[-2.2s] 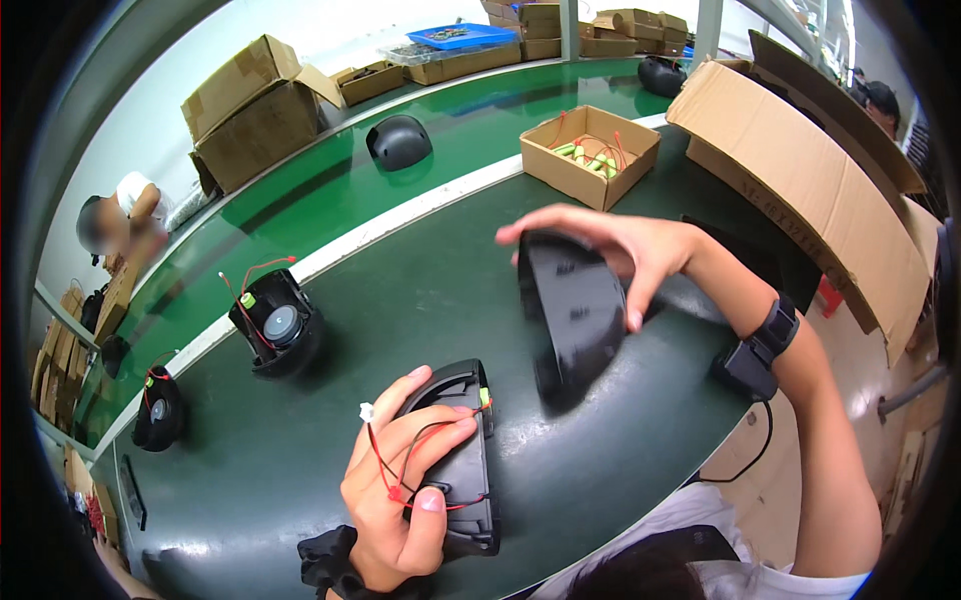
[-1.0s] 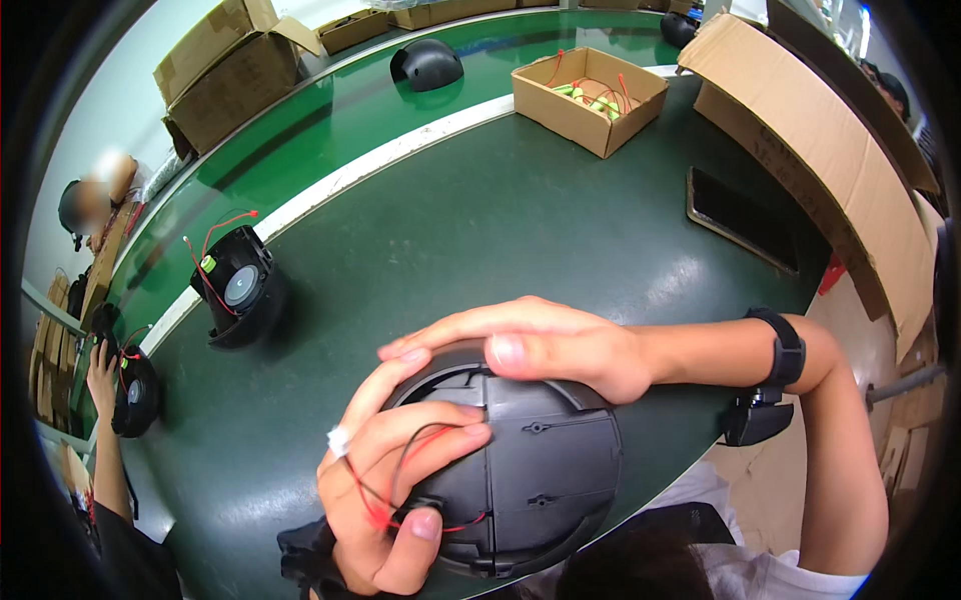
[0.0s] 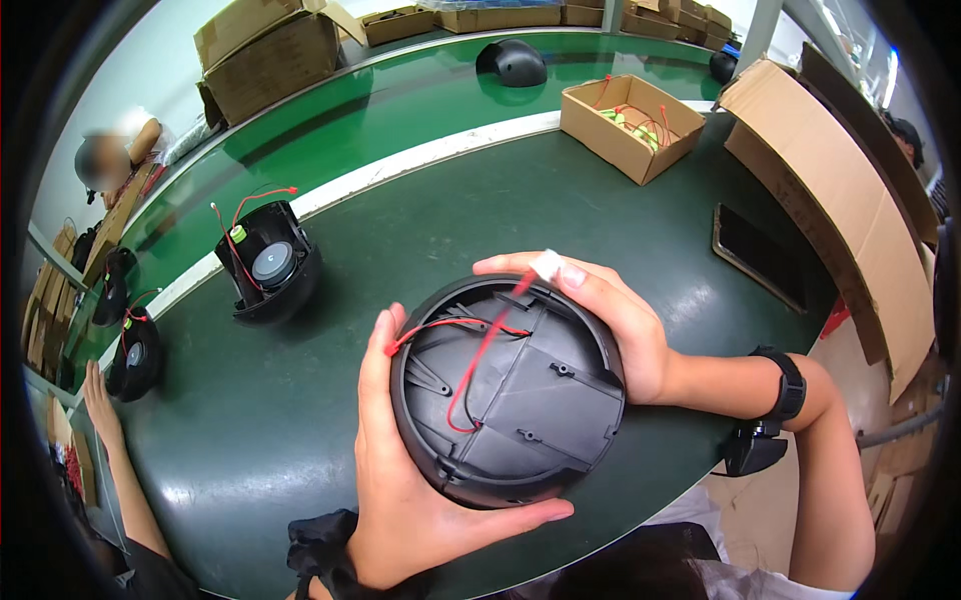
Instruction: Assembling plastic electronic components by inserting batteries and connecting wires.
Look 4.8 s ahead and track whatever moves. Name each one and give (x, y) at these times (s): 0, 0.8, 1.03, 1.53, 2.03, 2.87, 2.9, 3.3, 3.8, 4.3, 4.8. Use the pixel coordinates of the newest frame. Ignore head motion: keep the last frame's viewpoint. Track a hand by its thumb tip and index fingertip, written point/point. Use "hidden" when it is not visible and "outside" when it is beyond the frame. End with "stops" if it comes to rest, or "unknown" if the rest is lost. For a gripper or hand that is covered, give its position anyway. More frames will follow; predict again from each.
black half shell with speaker and wires: (455, 375) (471, 376) (475, 360) (459, 339) (455, 361) (481, 362) (481, 363) (518, 404) (519, 392) (510, 405) (523, 418)
black domed half shell cover: (556, 412) (577, 435) (574, 414) (513, 441) (486, 478) (524, 477) (524, 478) (547, 511) (535, 502) (543, 516) (553, 533)
left hand: (557, 517)/(392, 312) (558, 530)/(378, 302) (559, 514)/(400, 302) (265, 446)/(350, 311) (255, 464)/(346, 324) (479, 589)/(324, 299) (472, 594)/(325, 299) (549, 538)/(432, 346) (530, 542)/(402, 311) (521, 569)/(384, 323) (539, 580)/(403, 360)
right hand: (558, 266)/(483, 279) (595, 270)/(495, 264) (573, 264)/(490, 266) (578, 321)/(504, 272) (545, 534)/(462, 267) (592, 524)/(466, 261) (597, 528)/(462, 253) (563, 568)/(438, 366) (555, 527)/(474, 331) (562, 540)/(468, 338) (543, 496)/(447, 348)

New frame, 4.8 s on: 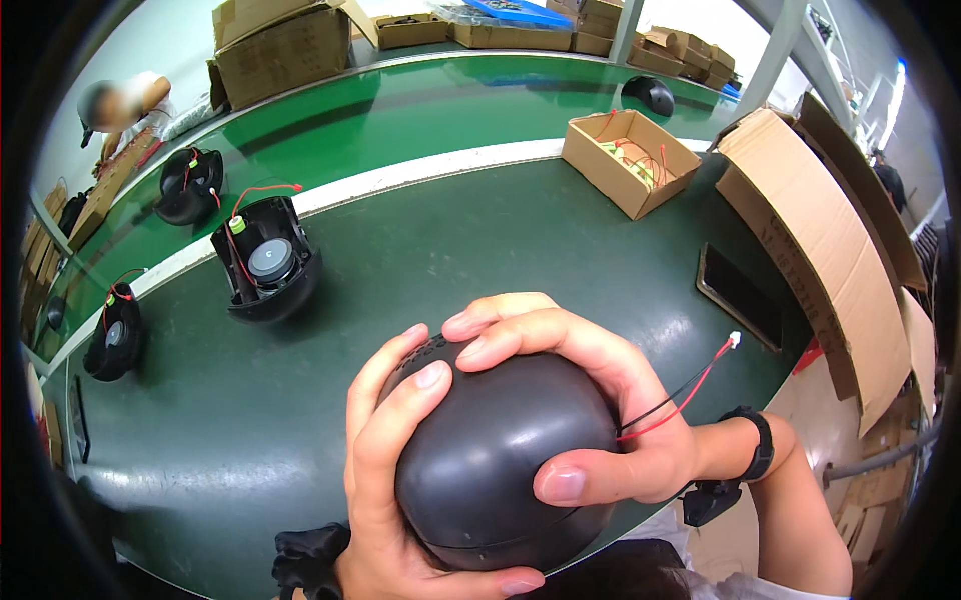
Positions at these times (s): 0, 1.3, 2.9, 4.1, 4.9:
black half shell with speaker and wires: (503, 435) (447, 343) (676, 46) stops
black domed half shell cover: (526, 547) (463, 451) (676, 71) stops
black domed half shell cover: (647, 94) (647, 94) (692, 134) outside (445, 245)
black half shell with speaker and wires: (188, 196) (188, 196) (188, 196) (188, 196) (431, 99)
left hand: (524, 588)/(416, 372) (362, 502)/(313, 303) (427, 492)/(390, 451) outside outside
right hand: (541, 504)/(459, 364) (523, 467)/(438, 282) (686, 117)/(716, 111) outside (421, 140)/(416, 115)

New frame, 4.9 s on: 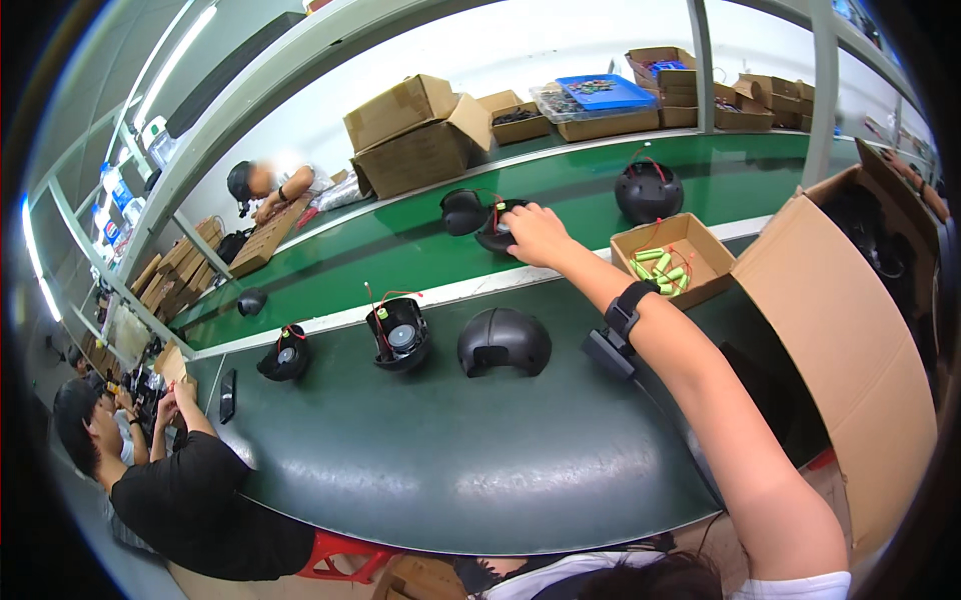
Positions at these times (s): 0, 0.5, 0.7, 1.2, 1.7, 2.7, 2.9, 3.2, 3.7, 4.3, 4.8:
black half shell with speaker and wires: (505, 228) (516, 244) (517, 244) (440, 341) (426, 435) (433, 438) (406, 446) (362, 436) (481, 466) (514, 473) (515, 467)
black domed half shell cover: (463, 211) (463, 211) (463, 211) (463, 211) (463, 211) (543, 190) (554, 191) (549, 210) (567, 301) stops
left hand: outside outside outside outside outside (418, 483)/(382, 415) (390, 481)/(363, 418) (350, 468)/(331, 399) (462, 523)/(485, 449) (517, 518)/(513, 434) (515, 519)/(522, 448)
right hand: (508, 251)/(504, 231) (518, 258)/(518, 245) (519, 249)/(522, 238) (439, 372)/(435, 350) (451, 480)/(448, 472) (517, 204)/(528, 170) (544, 200)/(562, 170) (542, 221)/(545, 185) (544, 396)/(519, 357) (551, 430)/(557, 430) (557, 467)/(556, 462)

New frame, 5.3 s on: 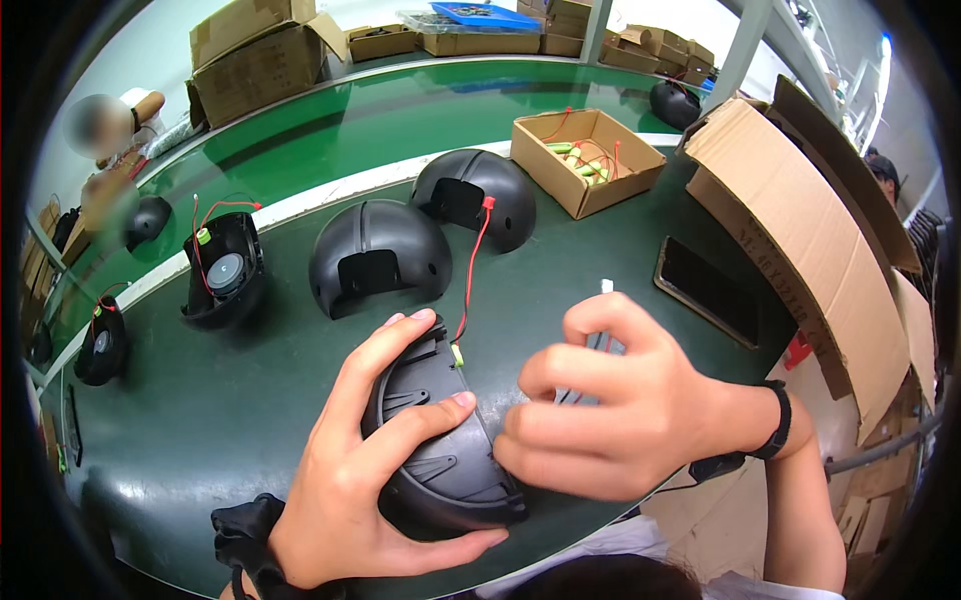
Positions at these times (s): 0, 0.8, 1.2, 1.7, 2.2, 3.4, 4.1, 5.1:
black half shell with speaker and wires: (438, 435) (433, 438) (419, 443) (416, 450) (432, 472) (431, 468) (436, 471) (386, 438)
black domed half shell cover: (473, 196) (473, 196) (473, 196) (473, 196) (473, 196) (473, 196) (473, 196) (480, 433)
left hand: (486, 529)/(467, 417) (419, 468)/(446, 409) (380, 461)/(426, 412) (378, 475)/(430, 425) (427, 494)/(473, 434) (406, 492)/(448, 426) (418, 494)/(449, 437) (366, 445)/(404, 385)
right hand: (543, 442)/(530, 441) (451, 411)/(435, 329) (481, 381)/(479, 331) (512, 373)/(530, 359) (475, 396)/(440, 311) (464, 419)/(404, 362) (472, 420)/(416, 359) (475, 393)/(451, 317)

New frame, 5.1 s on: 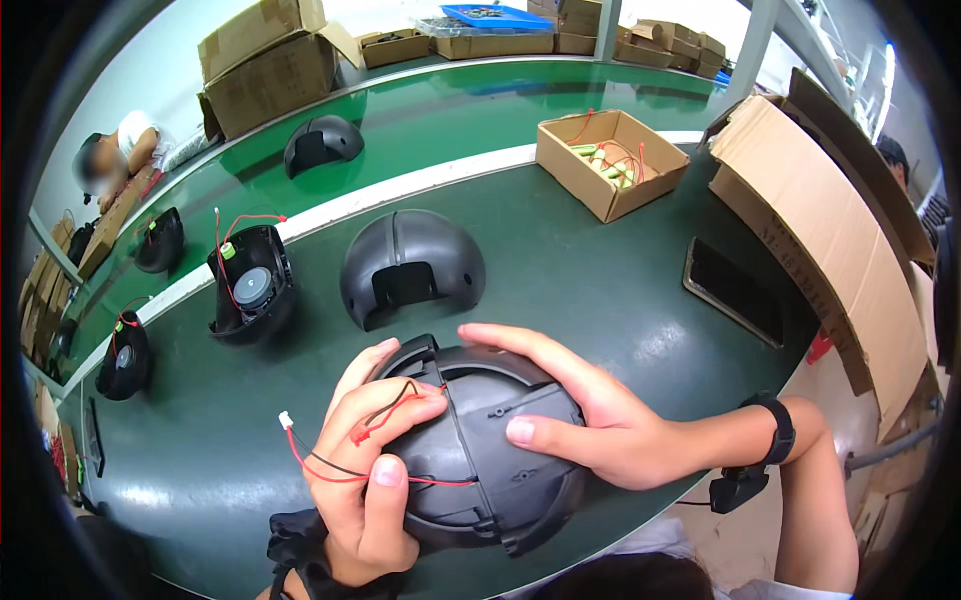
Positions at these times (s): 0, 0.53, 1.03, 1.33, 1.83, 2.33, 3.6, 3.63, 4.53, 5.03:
black half shell with speaker and wires: (423, 450) (422, 472) (432, 486) (440, 490) (457, 389) (472, 381) (423, 111) stops
black domed half shell cover: (518, 442) (528, 456) (539, 476) (553, 483) (559, 405) (568, 402) (430, 141) stops
black half shell with speaker and wires: (159, 242) (159, 242) (159, 242) (159, 242) (159, 242) (159, 242) (287, 176) (290, 177) (407, 437) (396, 435)
black domed half shell cover: (323, 144) (323, 144) (323, 144) (323, 144) (323, 144) (323, 144) (323, 144) (323, 144) (517, 98) (532, 91)
left hand: (409, 463)/(444, 401) (424, 489)/(446, 427) (435, 506)/(463, 442) (457, 509)/(489, 457) (549, 542)/(400, 342) (537, 502)/(392, 344) (434, 448)/(436, 423) (429, 443)/(431, 419) (373, 433)/(373, 348) (354, 437)/(362, 348)
right hand: (516, 406)/(488, 329) (506, 440)/(456, 343) (528, 394)/(443, 351) (511, 404)/(422, 355) (558, 309)/(490, 294) (561, 309)/(494, 286) (301, 200)/(288, 180) (304, 202)/(292, 181) (498, 75)/(502, 52) (533, 99)/(544, 69)

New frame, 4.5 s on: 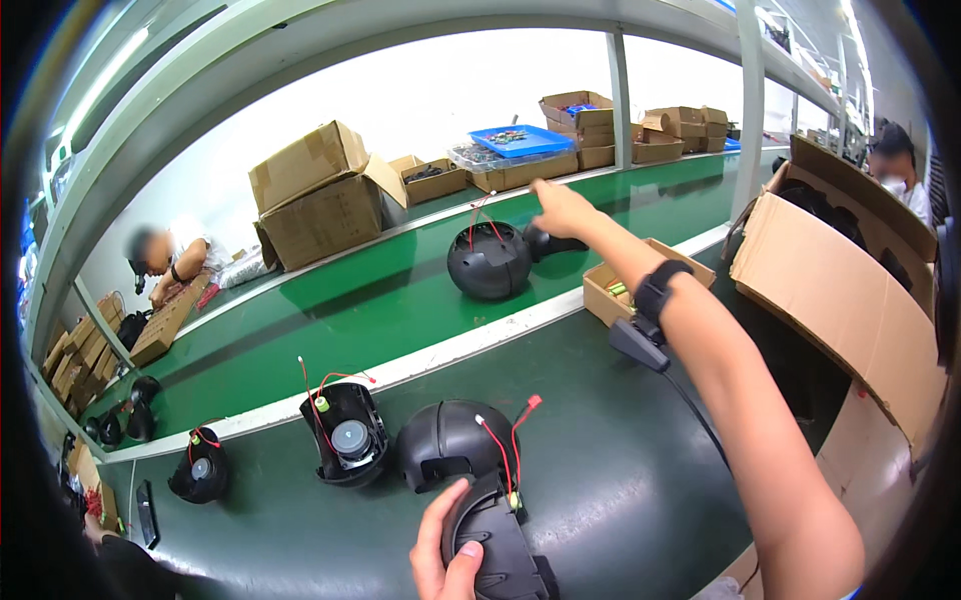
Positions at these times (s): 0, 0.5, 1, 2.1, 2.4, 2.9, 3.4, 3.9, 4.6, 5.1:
black half shell with speaker and wires: (495, 547) (485, 545) (508, 552) (519, 555) (520, 554) (517, 555) (522, 558) (527, 559) (535, 567) (519, 573)
black domed half shell cover: (553, 237) (563, 224) (588, 403) (603, 392) stops
left hand: (475, 547)/(466, 484) (466, 551)/(457, 484) (485, 554)/(490, 484) outside/(523, 554) (540, 598)/(524, 554) (535, 597)/(519, 555) (530, 558)/(532, 550) (530, 583)/(547, 539) (535, 587)/(557, 529) (529, 589)/(554, 543)
right hand: (533, 217)/(533, 192) (565, 232)/(570, 200) (600, 423)/(590, 362) (517, 468)/(538, 457) (628, 538)/(635, 526) (587, 582)/(591, 581) outside (625, 512)/(633, 495) (576, 521)/(531, 497) (574, 527)/(538, 502)

